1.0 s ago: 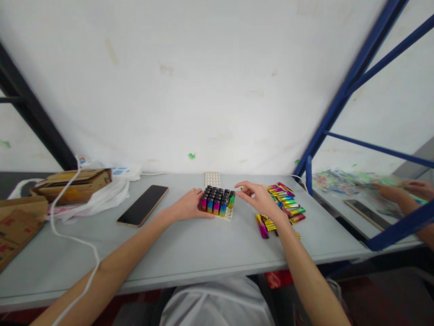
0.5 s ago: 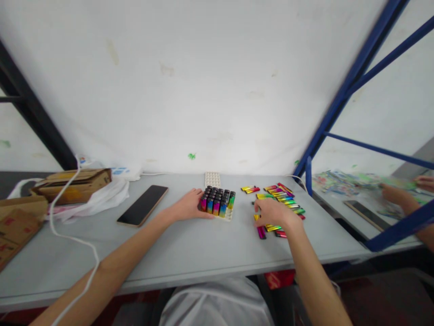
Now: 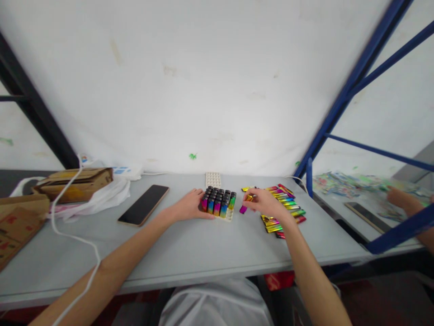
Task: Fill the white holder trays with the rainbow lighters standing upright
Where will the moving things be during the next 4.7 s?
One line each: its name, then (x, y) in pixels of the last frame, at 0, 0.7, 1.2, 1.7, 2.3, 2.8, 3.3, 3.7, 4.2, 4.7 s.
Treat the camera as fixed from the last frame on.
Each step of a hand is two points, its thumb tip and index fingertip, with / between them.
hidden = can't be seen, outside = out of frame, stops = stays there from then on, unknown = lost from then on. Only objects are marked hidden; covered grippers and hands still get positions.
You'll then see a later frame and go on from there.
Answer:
magenta and gold lighter: (245, 205) (244, 190) (245, 190) (246, 191) (247, 193) (240, 191) (232, 205) stops
right hand: (242, 204)/(245, 204) (242, 187)/(238, 188) (242, 184)/(240, 186) unknown

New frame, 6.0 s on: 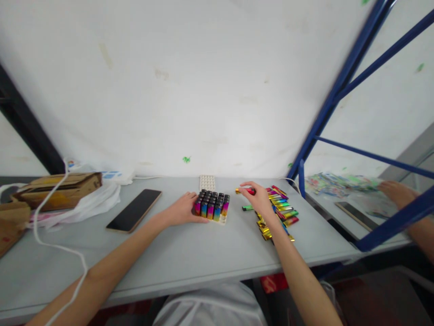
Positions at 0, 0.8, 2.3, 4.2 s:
red and gold lighter: (249, 191) (242, 193) (224, 211) (225, 209)
green and gold lighter: (250, 208) hidden hidden (234, 195)
right hand: (239, 188)/(240, 189) (232, 188)/(240, 202) (222, 207)/(224, 208) (231, 189)/(229, 192)

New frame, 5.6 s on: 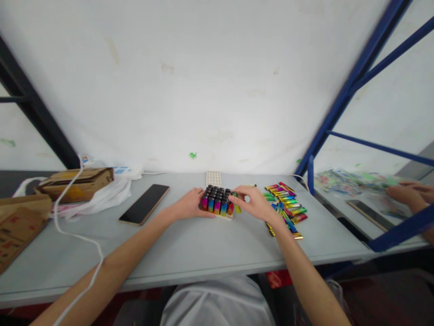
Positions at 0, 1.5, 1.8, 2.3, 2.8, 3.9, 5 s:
white holder tray filled with lighters: (217, 207) (217, 207) (217, 207) (216, 206) (217, 204) (240, 182) (243, 183)
white holder tray with open slots: (214, 178) (214, 178) (214, 178) (214, 178) (214, 178) (214, 178) (239, 214)
green and gold lighter: (237, 205) (231, 207) (231, 209) (230, 208) (231, 207) (252, 181) hidden
yellow-gold lighter: (249, 187) (249, 187) (249, 187) (249, 187) (250, 186) (259, 193) (253, 183)
left hand: (216, 217)/(211, 202) (215, 217)/(211, 201) (215, 217)/(210, 201) (214, 216)/(211, 203) (215, 214)/(213, 198) (239, 190)/(233, 186) (229, 226)/(233, 199)
right hand: (229, 197)/(233, 202) (226, 214)/(238, 218) (240, 202)/(243, 206) (242, 200)/(240, 192) (244, 194)/(245, 185) (253, 195)/(253, 195) (254, 181)/(250, 184)

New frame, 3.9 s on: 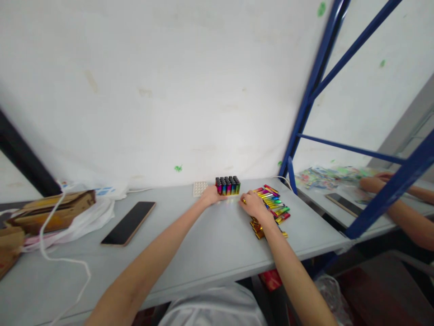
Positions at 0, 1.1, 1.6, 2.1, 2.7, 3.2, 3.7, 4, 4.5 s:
white holder tray with open slots: (200, 188) (224, 222) (223, 220) (219, 221) stops
yellow-gold lighter: (245, 198) (237, 190) (235, 197) (225, 199) (225, 199) (215, 207) (211, 210) stops
left hand: (227, 198)/(221, 194) (217, 236)/(220, 208) (217, 233)/(214, 215) (214, 237)/(213, 214) stops
right hand: (240, 201)/(241, 201) (238, 188)/(236, 191) (230, 186)/(233, 197) (221, 190)/(228, 205) (220, 194)/(227, 204) (214, 201)/(219, 210) (211, 211)/(214, 214) (226, 201)/(224, 200) (257, 210)/(260, 204)

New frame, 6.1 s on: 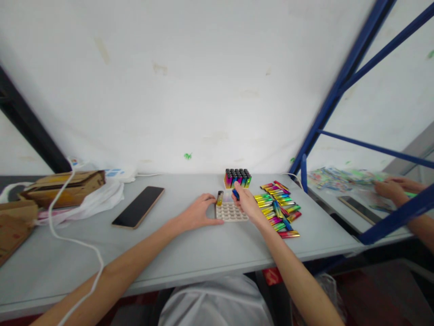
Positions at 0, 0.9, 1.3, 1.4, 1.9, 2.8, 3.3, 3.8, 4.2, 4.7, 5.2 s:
blue rainbow lighter: (236, 194) (221, 201) (220, 199) (220, 199) (220, 199) (220, 199) (220, 199) (220, 199) (220, 199) (220, 199) hidden
blue and gold rainbow lighter: hidden hidden hidden hidden hidden (241, 187) (242, 192) (230, 202) (225, 204) (220, 203) (220, 203)
right hand: (235, 181)/(233, 200) (220, 200)/(221, 201) (224, 198)/(228, 203) (235, 194)/(236, 197) (272, 205)/(275, 198) (232, 182)/(235, 193) (233, 189)/(238, 200) (224, 194)/(232, 204) (221, 202)/(229, 210) (227, 203)/(231, 206) (268, 206)/(263, 204)

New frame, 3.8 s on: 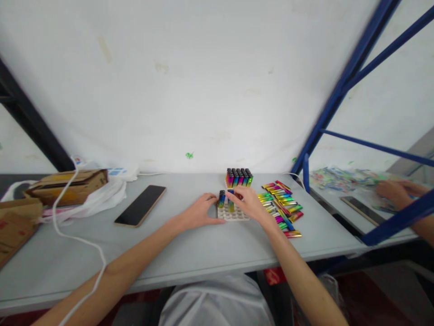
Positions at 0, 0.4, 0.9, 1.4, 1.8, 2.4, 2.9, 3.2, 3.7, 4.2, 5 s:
blue and gold rainbow lighter: (231, 201) (227, 203) (222, 202) (222, 202) (222, 202) (222, 202) (222, 202) (222, 202) (222, 202) (222, 202) hidden
shiny gold lighter: hidden hidden hidden hidden (256, 193) (245, 183) (247, 189) (244, 190) (236, 197) (224, 208) (222, 210)
right hand: (225, 194)/(234, 203) (223, 202)/(231, 209) (229, 202)/(233, 205) (270, 206)/(265, 204) (259, 195)/(258, 194) (249, 173)/(244, 180) (247, 172)/(249, 192) (241, 180)/(246, 195) (231, 185)/(229, 192) (221, 204)/(225, 206) (220, 207)/(223, 209)

